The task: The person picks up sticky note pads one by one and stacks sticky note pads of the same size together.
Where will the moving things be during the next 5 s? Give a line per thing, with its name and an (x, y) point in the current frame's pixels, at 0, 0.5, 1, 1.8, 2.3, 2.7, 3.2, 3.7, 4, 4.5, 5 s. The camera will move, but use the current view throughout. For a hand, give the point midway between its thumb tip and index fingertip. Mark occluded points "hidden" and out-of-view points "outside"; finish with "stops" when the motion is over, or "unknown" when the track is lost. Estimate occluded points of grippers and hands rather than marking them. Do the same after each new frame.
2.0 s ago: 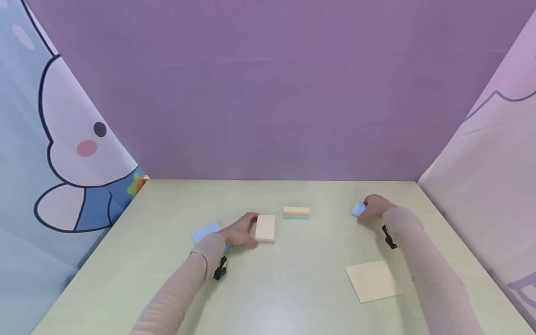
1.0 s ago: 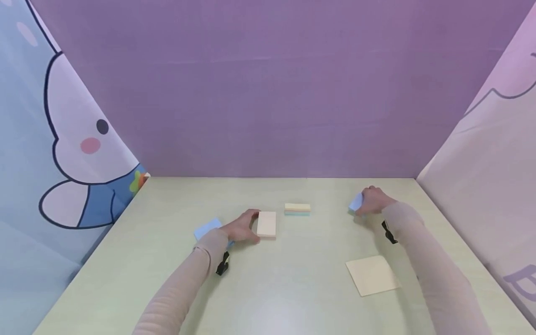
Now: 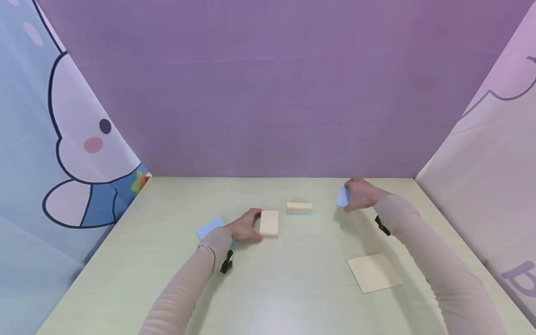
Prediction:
small rectangular blue sticky note pad: (345, 196) (333, 197) (321, 198) (302, 204) (294, 209) (288, 210) (278, 214) (273, 218) (268, 219) stops
right hand: (344, 198) (332, 199) (319, 201) (300, 206) (293, 211) (285, 213) (276, 218) (270, 221) (268, 222) stops

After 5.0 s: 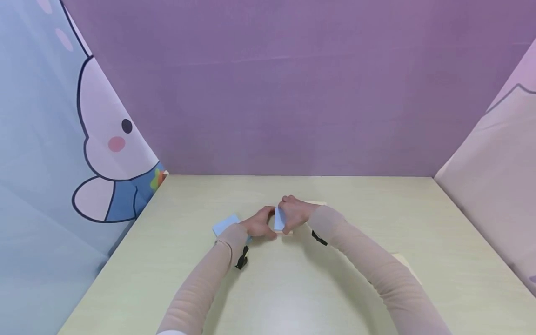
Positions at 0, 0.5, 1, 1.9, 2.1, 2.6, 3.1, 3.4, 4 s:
right hand: (280, 223) (281, 222) (280, 223) (280, 223) (280, 223) (278, 216) (294, 211) (326, 220) (392, 243)

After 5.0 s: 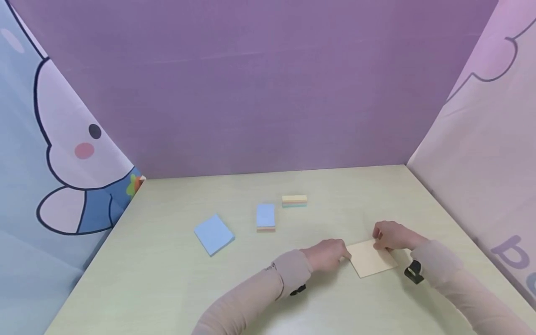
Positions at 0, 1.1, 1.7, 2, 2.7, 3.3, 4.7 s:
large pale yellow sticky note pad: (370, 257) (355, 249) (354, 250) (344, 247) (328, 241) (320, 237) (309, 224)
left hand: (343, 263) (336, 260) (336, 259) (328, 256) (308, 250) (303, 247) (292, 231)
right hand: (374, 243) (361, 247) (360, 252) (352, 248) (335, 243) (330, 241) (317, 228)

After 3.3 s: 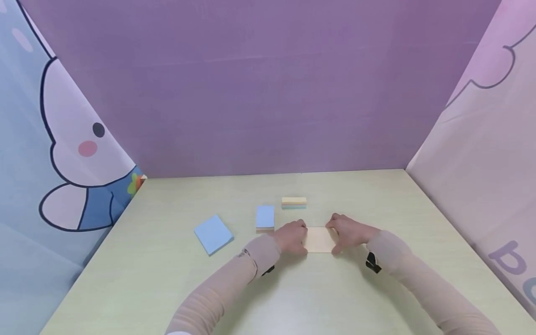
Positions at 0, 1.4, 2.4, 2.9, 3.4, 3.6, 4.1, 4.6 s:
large pale yellow sticky note pad: (319, 239) (308, 226) stops
left hand: (301, 249) (291, 232) (290, 231) (290, 232) (290, 232) (291, 232) (291, 232) (282, 223)
right hand: (328, 243) (316, 230) (315, 229) stops

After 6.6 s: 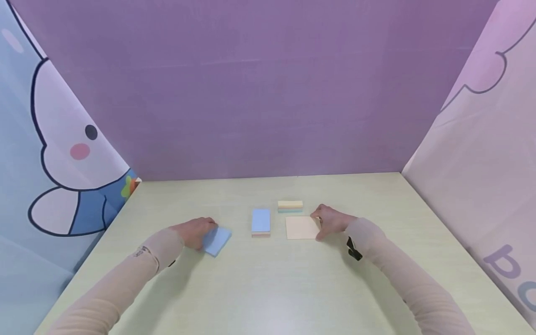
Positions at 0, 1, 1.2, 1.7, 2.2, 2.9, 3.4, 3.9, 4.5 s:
large square blue sticky note pad: (214, 240) (214, 236) (214, 235) (216, 234) (215, 234) (215, 236) (215, 234) (217, 233) (226, 227)
left hand: (208, 240) (204, 238) (206, 238) (206, 237) (206, 238) (205, 240) (205, 238) (206, 237) (216, 229)

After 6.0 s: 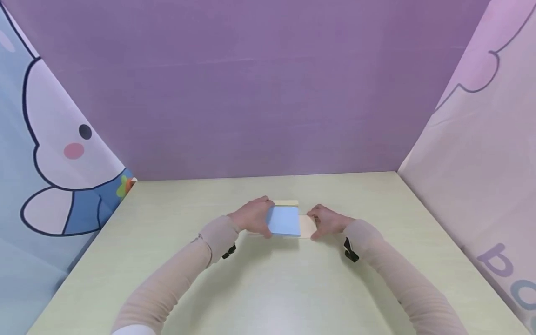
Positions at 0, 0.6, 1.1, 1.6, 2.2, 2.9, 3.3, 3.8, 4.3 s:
large square blue sticky note pad: (283, 221) (290, 223) (297, 222) (300, 225) stops
left hand: (271, 222) (279, 224) (285, 225) (290, 225) (291, 225) (292, 229) (292, 229) (290, 229) (288, 226)

